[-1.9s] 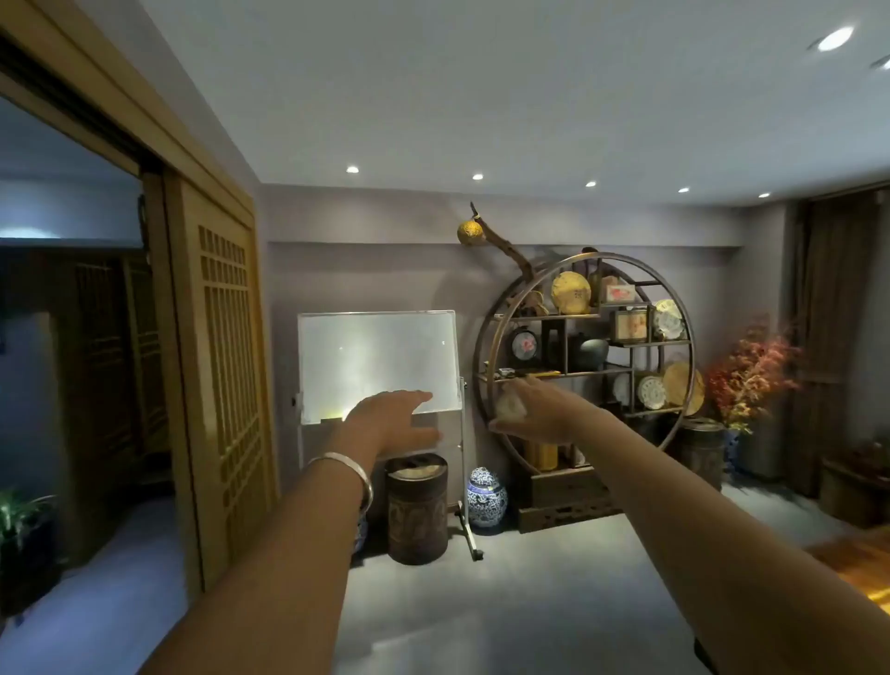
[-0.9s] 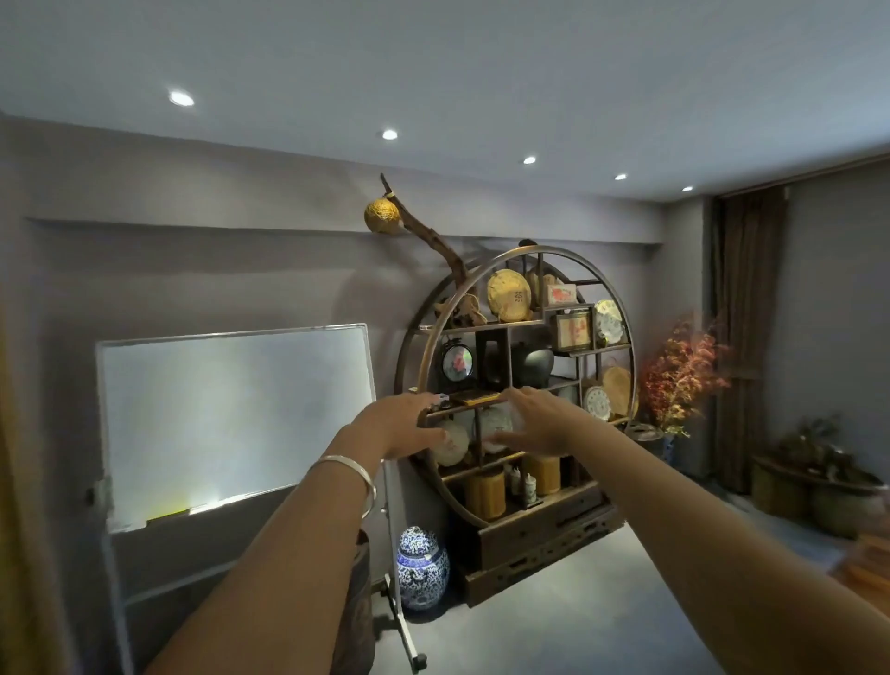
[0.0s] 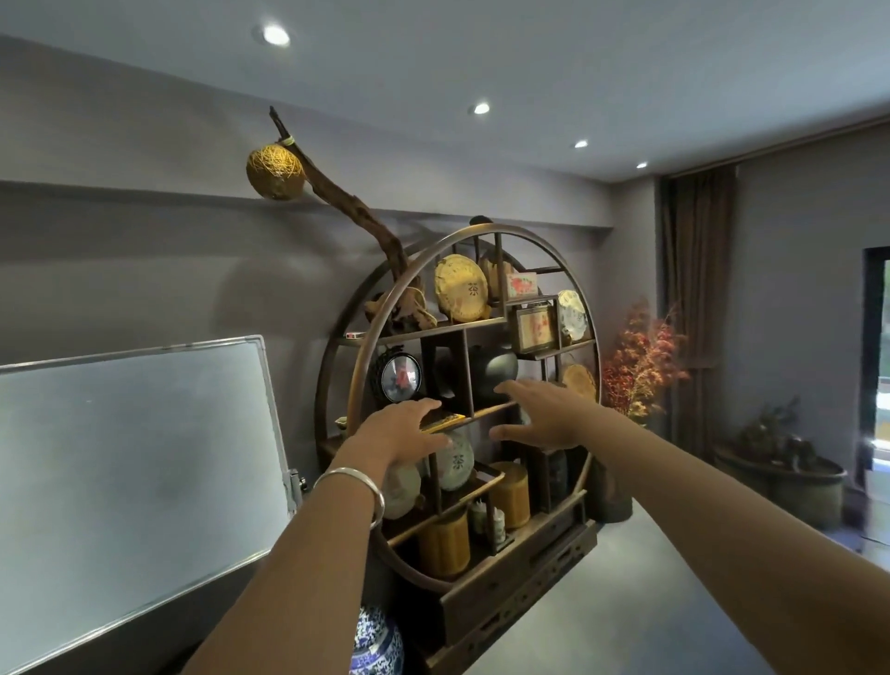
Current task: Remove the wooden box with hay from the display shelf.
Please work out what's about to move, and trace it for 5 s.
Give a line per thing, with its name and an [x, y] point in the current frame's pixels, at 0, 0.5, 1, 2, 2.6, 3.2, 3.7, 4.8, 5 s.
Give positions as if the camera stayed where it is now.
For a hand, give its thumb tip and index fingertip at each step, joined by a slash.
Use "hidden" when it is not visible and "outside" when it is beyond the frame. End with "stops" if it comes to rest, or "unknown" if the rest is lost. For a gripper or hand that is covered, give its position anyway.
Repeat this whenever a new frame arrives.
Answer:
loose dry hay: hidden hidden [438, 393] [432, 415] [430, 419] [434, 425] [433, 430] stops
left hand: [450, 440]/[441, 400] [445, 390]/[436, 367] [429, 382]/[423, 368] [417, 421]/[415, 422] [417, 429]/[420, 429] [419, 433]/[423, 433] [413, 433]/[418, 434] [425, 428]/[423, 432] [417, 431]/[423, 433]
right hand: [489, 432]/[494, 386] [489, 389]/[490, 363] [464, 369]/[466, 354] [461, 409]/[463, 408] [461, 411]/[462, 414] [467, 416]/[467, 419] [462, 415]/[464, 422] stops

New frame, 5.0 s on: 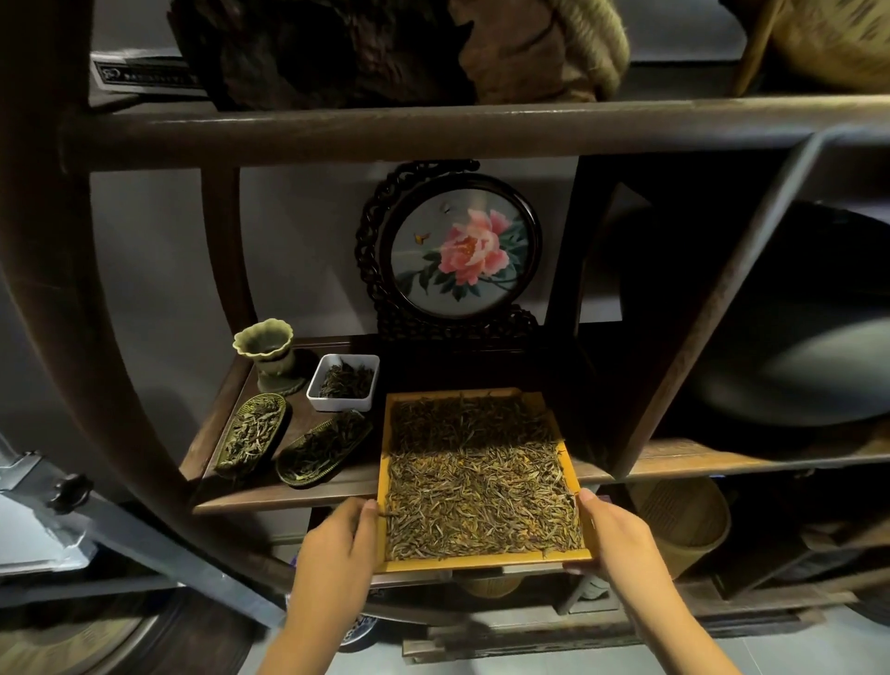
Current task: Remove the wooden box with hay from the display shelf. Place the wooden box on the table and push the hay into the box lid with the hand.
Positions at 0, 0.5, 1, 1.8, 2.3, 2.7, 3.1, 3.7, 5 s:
square wooden box: [477, 479] [480, 487] [512, 563] hidden hidden hidden hidden hidden hidden
loose dry hay: [477, 480] [480, 488] [512, 563] hidden hidden hidden hidden hidden hidden
left hand: [371, 497]/[386, 514] [380, 495]/[383, 524] [405, 529]/[391, 562] outside unknown
right hand: [582, 491]/[559, 516] [576, 484]/[546, 503] [647, 608]/[603, 642] unknown

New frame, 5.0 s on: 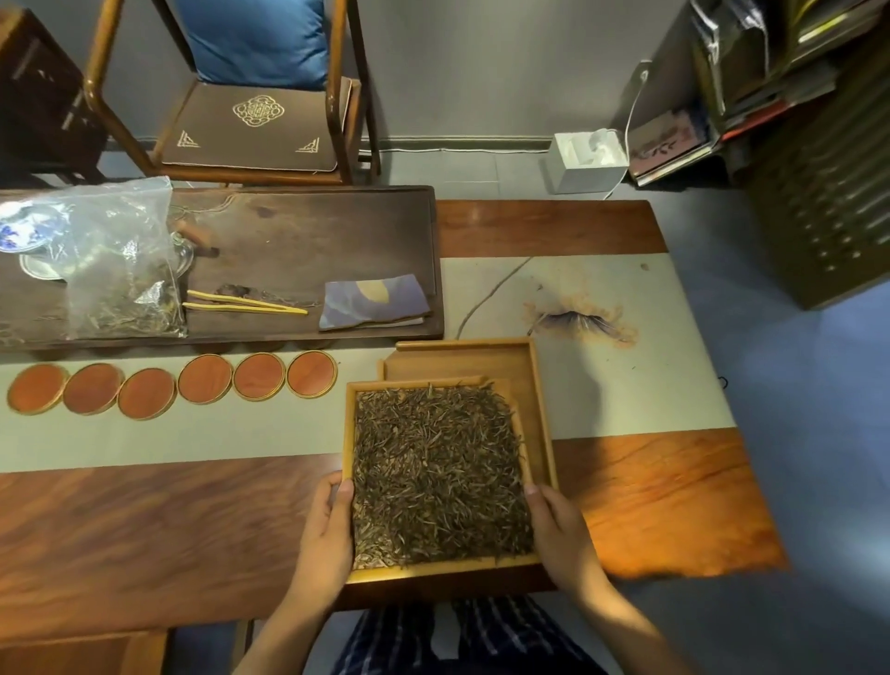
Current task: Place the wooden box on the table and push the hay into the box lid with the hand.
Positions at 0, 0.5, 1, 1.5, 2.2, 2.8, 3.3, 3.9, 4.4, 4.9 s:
square wooden box: [439, 476] [429, 491] [427, 498] [426, 498] [423, 491] [429, 486] [428, 488] [429, 480] [433, 487] [431, 492]
loose dry hay: [439, 476] [424, 491] [423, 503] [423, 503] [425, 511] [423, 513] [429, 517] [427, 499] [441, 476] [463, 502]
left hand: [349, 483]/[365, 485] [339, 495]/[355, 496] [337, 501]/[354, 503] [337, 503]/[355, 502] [334, 497]/[349, 496] [336, 491]/[349, 489] [341, 489]/[354, 489] [342, 485]/[356, 485] [342, 490]/[357, 493] [340, 495]/[356, 500]
right hand: [525, 486]/[505, 502] [461, 499]/[446, 468] [483, 454]/[478, 436] [394, 500]/[376, 455] [471, 456]/[459, 425] [378, 468]/[372, 420] [467, 447]/[460, 415] [432, 584]/[403, 541] [453, 522]/[433, 485] [482, 458]/[469, 421]

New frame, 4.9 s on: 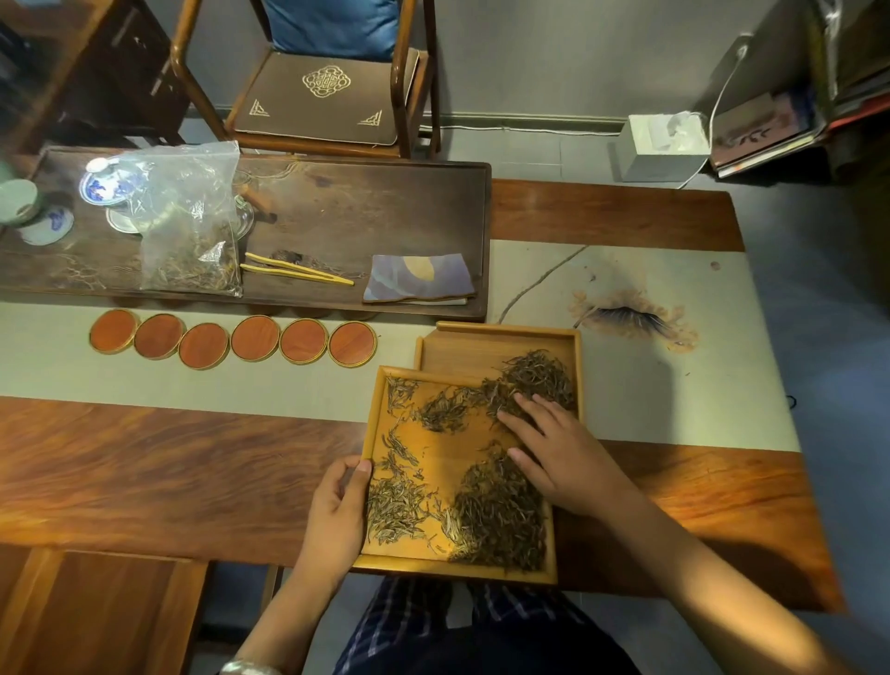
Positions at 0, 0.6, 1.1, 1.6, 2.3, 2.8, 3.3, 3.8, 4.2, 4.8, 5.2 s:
square wooden box: [456, 473] [447, 466] [454, 476] [449, 478] [459, 463] [457, 472] [445, 471] [441, 455] [451, 464] [453, 467] [459, 465]
loose dry hay: [487, 487] [484, 460] [502, 451] [499, 473] [505, 449] [483, 434] [497, 443] [502, 432] [504, 404] [498, 399] [500, 398]
left hand: [368, 463]/[382, 470] [356, 459]/[372, 467] [364, 466]/[379, 474] [360, 469]/[376, 475] [366, 458]/[384, 464] [363, 464]/[379, 467] [353, 462]/[370, 469] [349, 449]/[368, 452] [358, 454]/[374, 463] [360, 458]/[378, 463] [365, 457]/[383, 461]
right hand: [511, 447]/[502, 408] [485, 563]/[460, 509] [499, 507]/[481, 461] [513, 450]/[509, 405] [417, 569]/[386, 513] [489, 475]/[475, 424] [525, 432]/[528, 394] [513, 534]/[495, 491] [513, 469]/[502, 432] [507, 442]/[495, 401] [459, 463]/[448, 416]

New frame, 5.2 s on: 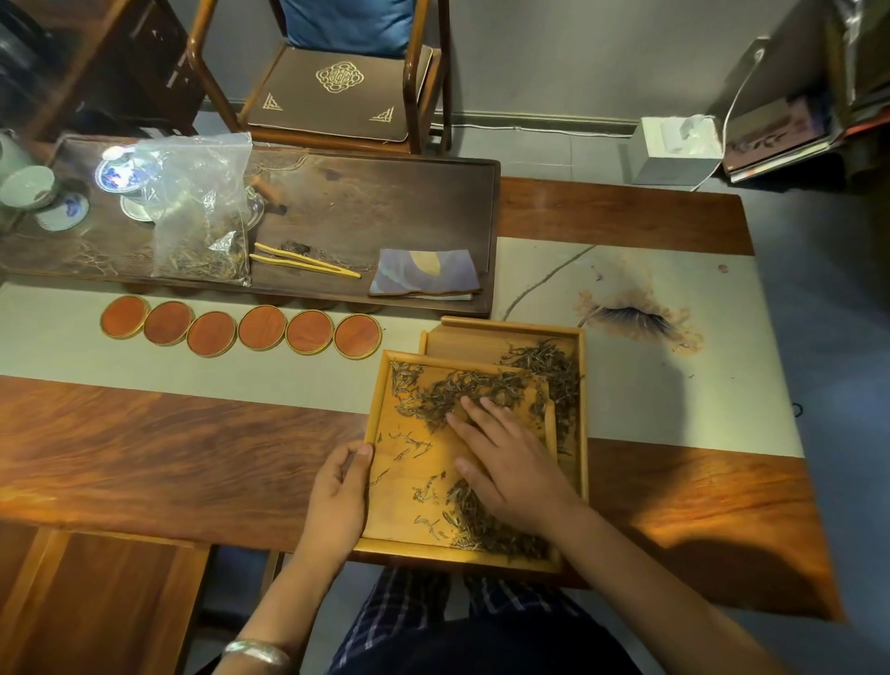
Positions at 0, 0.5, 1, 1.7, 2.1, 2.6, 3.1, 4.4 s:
square wooden box: [459, 458] [447, 463] [448, 465] [444, 460] [443, 452] [454, 463] [447, 473] [448, 463]
loose dry hay: [502, 392] [528, 379] [523, 383] [533, 374] [536, 391] [541, 386] [538, 377] [540, 373]
left hand: [366, 447]/[384, 451] [354, 452]/[373, 454] [354, 449]/[374, 452] [347, 447]/[365, 449] [349, 441]/[365, 441] [359, 449]/[376, 452] [353, 456]/[370, 462] [353, 450]/[370, 456]
right hand: [459, 455]/[450, 409] [523, 415]/[517, 385] [458, 433]/[450, 387] [523, 418]/[517, 388] [480, 554]/[456, 499] [483, 504]/[472, 457] [528, 445]/[524, 405] [524, 447]/[525, 397]

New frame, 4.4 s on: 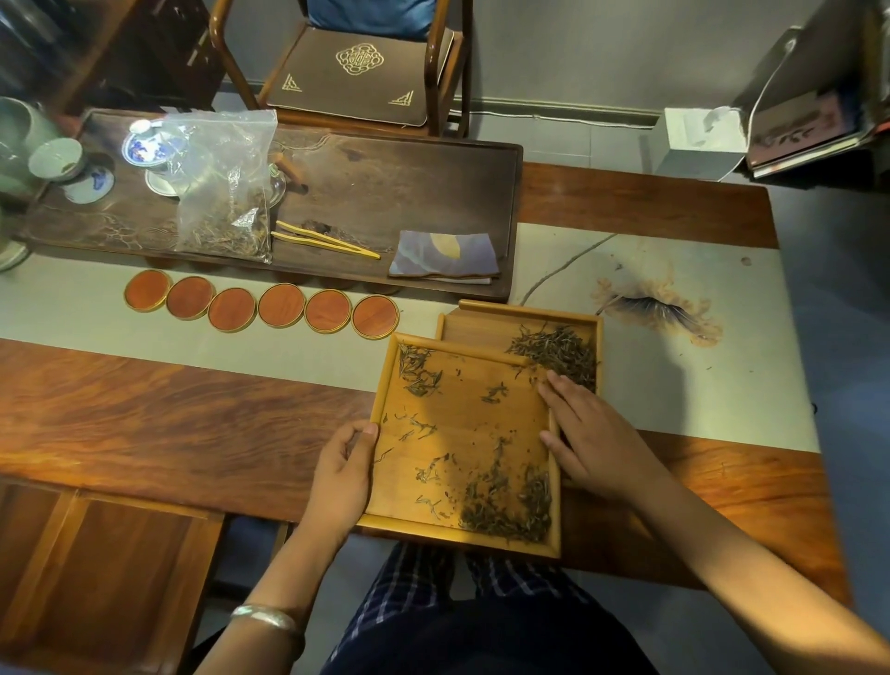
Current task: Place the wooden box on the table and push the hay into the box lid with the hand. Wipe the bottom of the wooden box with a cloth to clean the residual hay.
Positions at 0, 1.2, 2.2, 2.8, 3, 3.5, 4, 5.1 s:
square wooden box: [463, 443] [467, 445] [477, 443] [465, 442] [458, 438] [464, 435] [447, 413] [498, 403]
loose dry hay: [559, 356] [560, 359] [563, 358] [557, 351] [561, 366] [522, 492] [503, 459] [575, 452]
folded purple-grey cloth: [444, 255] [444, 255] [444, 255] [444, 255] [444, 255] [444, 255] [421, 255] [456, 323]
left hand: [371, 426]/[387, 433] [373, 430]/[393, 436] [384, 426]/[400, 432] [371, 428]/[388, 433] [366, 425]/[383, 430] [366, 421]/[385, 425] [349, 404]/[370, 405] [404, 395]/[425, 401]
right hand: [539, 429]/[541, 382] [525, 456]/[529, 390] [493, 454]/[497, 389] [544, 422]/[550, 373] [532, 460]/[529, 434] [483, 322]/[485, 302] [422, 287]/[418, 252] [441, 318]/[443, 301]

